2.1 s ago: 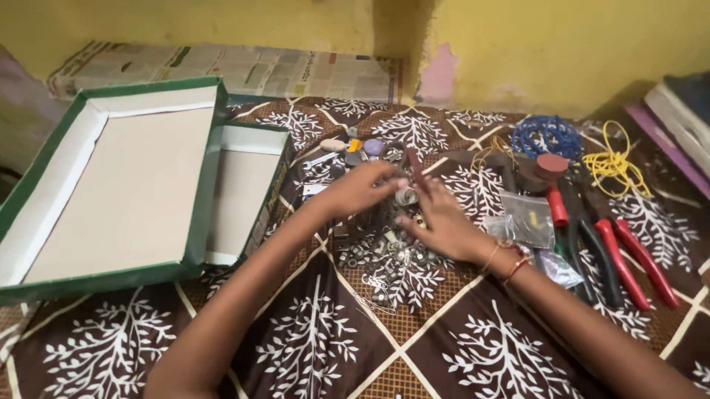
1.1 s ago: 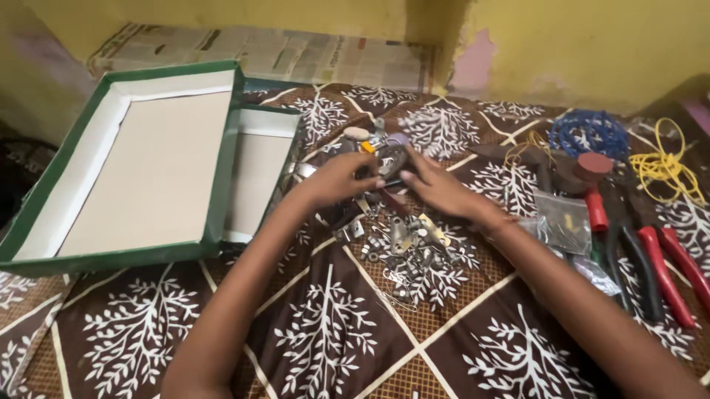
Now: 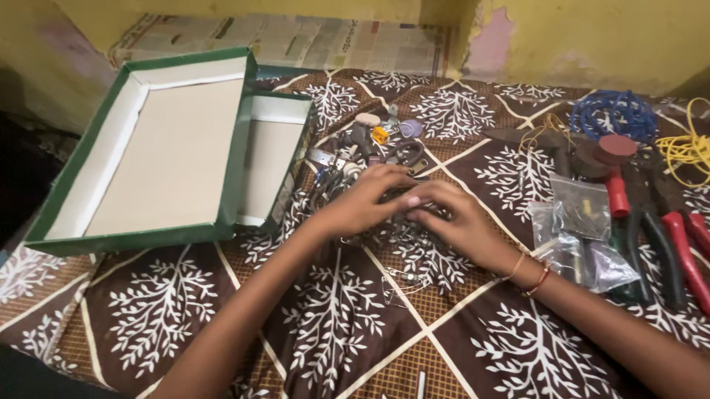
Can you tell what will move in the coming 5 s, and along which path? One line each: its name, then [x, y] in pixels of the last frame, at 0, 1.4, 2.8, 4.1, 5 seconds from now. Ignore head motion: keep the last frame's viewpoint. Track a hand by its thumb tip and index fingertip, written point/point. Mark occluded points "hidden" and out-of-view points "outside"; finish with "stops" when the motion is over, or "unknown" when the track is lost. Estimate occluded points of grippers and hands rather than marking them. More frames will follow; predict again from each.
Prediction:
flat brass plate with holes: hidden [424, 202] [411, 183] stops
left hand: [415, 206]/[412, 180] [409, 203]/[411, 207] [390, 184]/[395, 187] stops
right hand: [413, 219]/[406, 200] [447, 198]/[443, 191] [433, 214]/[426, 202] [422, 233]/[404, 223] [415, 250]/[402, 234]

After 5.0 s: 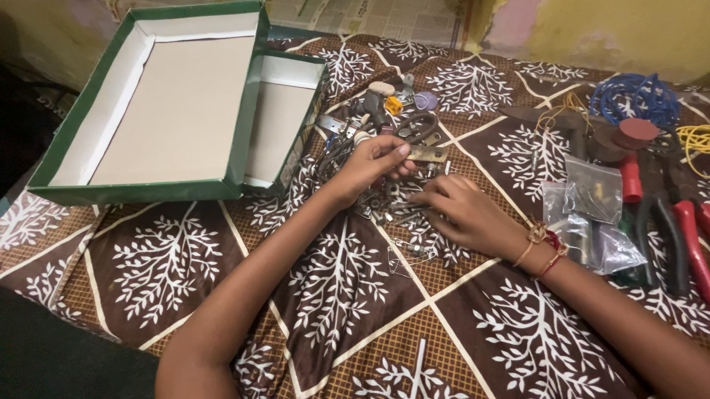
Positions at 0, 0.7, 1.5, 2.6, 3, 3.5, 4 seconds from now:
flat brass plate with holes: [426, 154] [428, 162] [420, 167] [432, 162] [424, 150] [417, 138] [419, 132]
flat brass plate with holes: hidden [419, 200] [425, 171] [433, 166] [425, 152] [418, 140] [420, 135]
left hand: [405, 148]/[412, 154] [407, 151]/[415, 159] [409, 158]/[419, 169] [413, 160]/[418, 166] [405, 147]/[411, 151] [399, 139]/[404, 140] [397, 134]/[401, 134]
right hand: [427, 219]/[415, 202] [433, 223]/[419, 196] [437, 194]/[432, 169] [426, 217]/[406, 207] [436, 211]/[402, 192] [436, 206]/[397, 190] [430, 203]/[393, 190]

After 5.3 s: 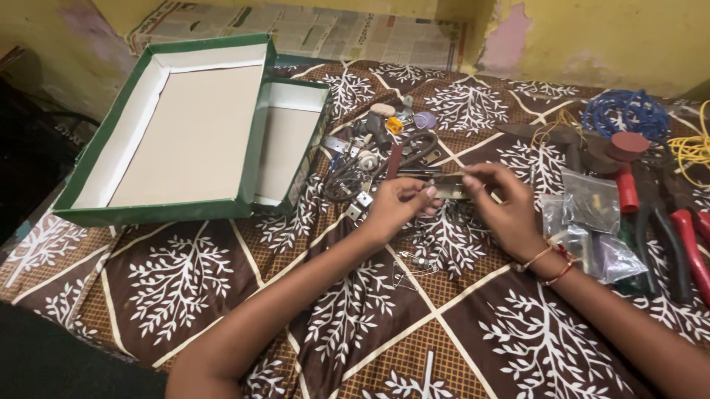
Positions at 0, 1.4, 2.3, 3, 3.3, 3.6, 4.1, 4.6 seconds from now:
flat brass plate with holes: [447, 192] [446, 191] [443, 188] [425, 171] [425, 168] [426, 169] [419, 166] [419, 165]
flat brass plate with holes: [447, 177] [447, 186] [444, 190] [426, 173] [426, 170] [427, 171] [420, 168] [420, 167]
left hand: [431, 189]/[437, 190] [433, 190]/[441, 191] [427, 182]/[434, 188] [407, 170]/[420, 182] [406, 169]/[418, 180] [408, 171]/[417, 184] [401, 166]/[415, 178] [400, 165]/[413, 178]
right hand: [468, 183]/[468, 171] [460, 190]/[456, 175] [478, 170]/[471, 158] [478, 221]/[469, 206] [430, 248]/[430, 234] [441, 228]/[450, 217] [429, 242]/[430, 229] [447, 210]/[440, 203]

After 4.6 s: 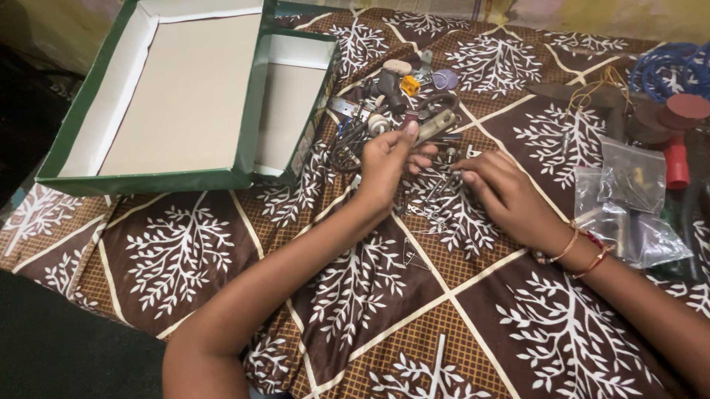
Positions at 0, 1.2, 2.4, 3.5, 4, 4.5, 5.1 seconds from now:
flat brass plate with holes: [435, 125] [449, 149] [449, 157] stops
flat brass plate with holes: [436, 127] [450, 148] [449, 154] hidden hidden hidden hidden
left hand: [413, 126]/[427, 141] [439, 146]/[444, 151] [450, 164]/[447, 159] [442, 155]/[442, 167] [448, 158]/[446, 169] [448, 159]/[448, 158] [449, 160]/[452, 158]
right hand: [465, 177]/[457, 169] [482, 149]/[473, 144] [478, 160]/[470, 154] [470, 170]/[462, 148] [464, 166]/[468, 145] [465, 174]/[470, 145] [465, 175]/[462, 148]

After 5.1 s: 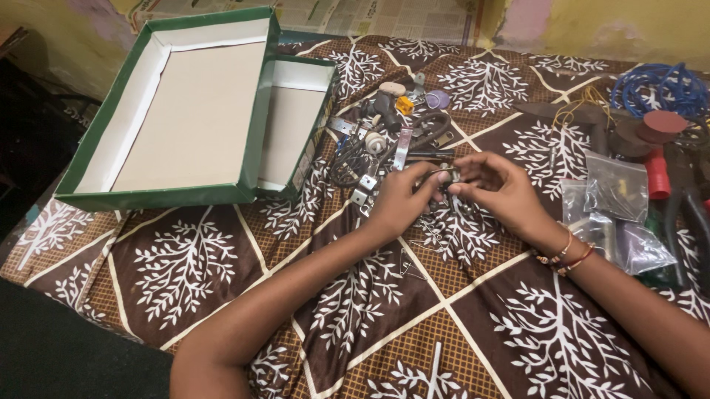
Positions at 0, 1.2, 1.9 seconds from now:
flat brass plate with holes: [443, 174] [436, 174] [419, 177]
left hand: [443, 176]/[446, 175] [428, 164]/[432, 162] [410, 157]/[409, 143]
right hand: [459, 191]/[456, 165] [458, 182]/[458, 148] [454, 205]/[438, 163]

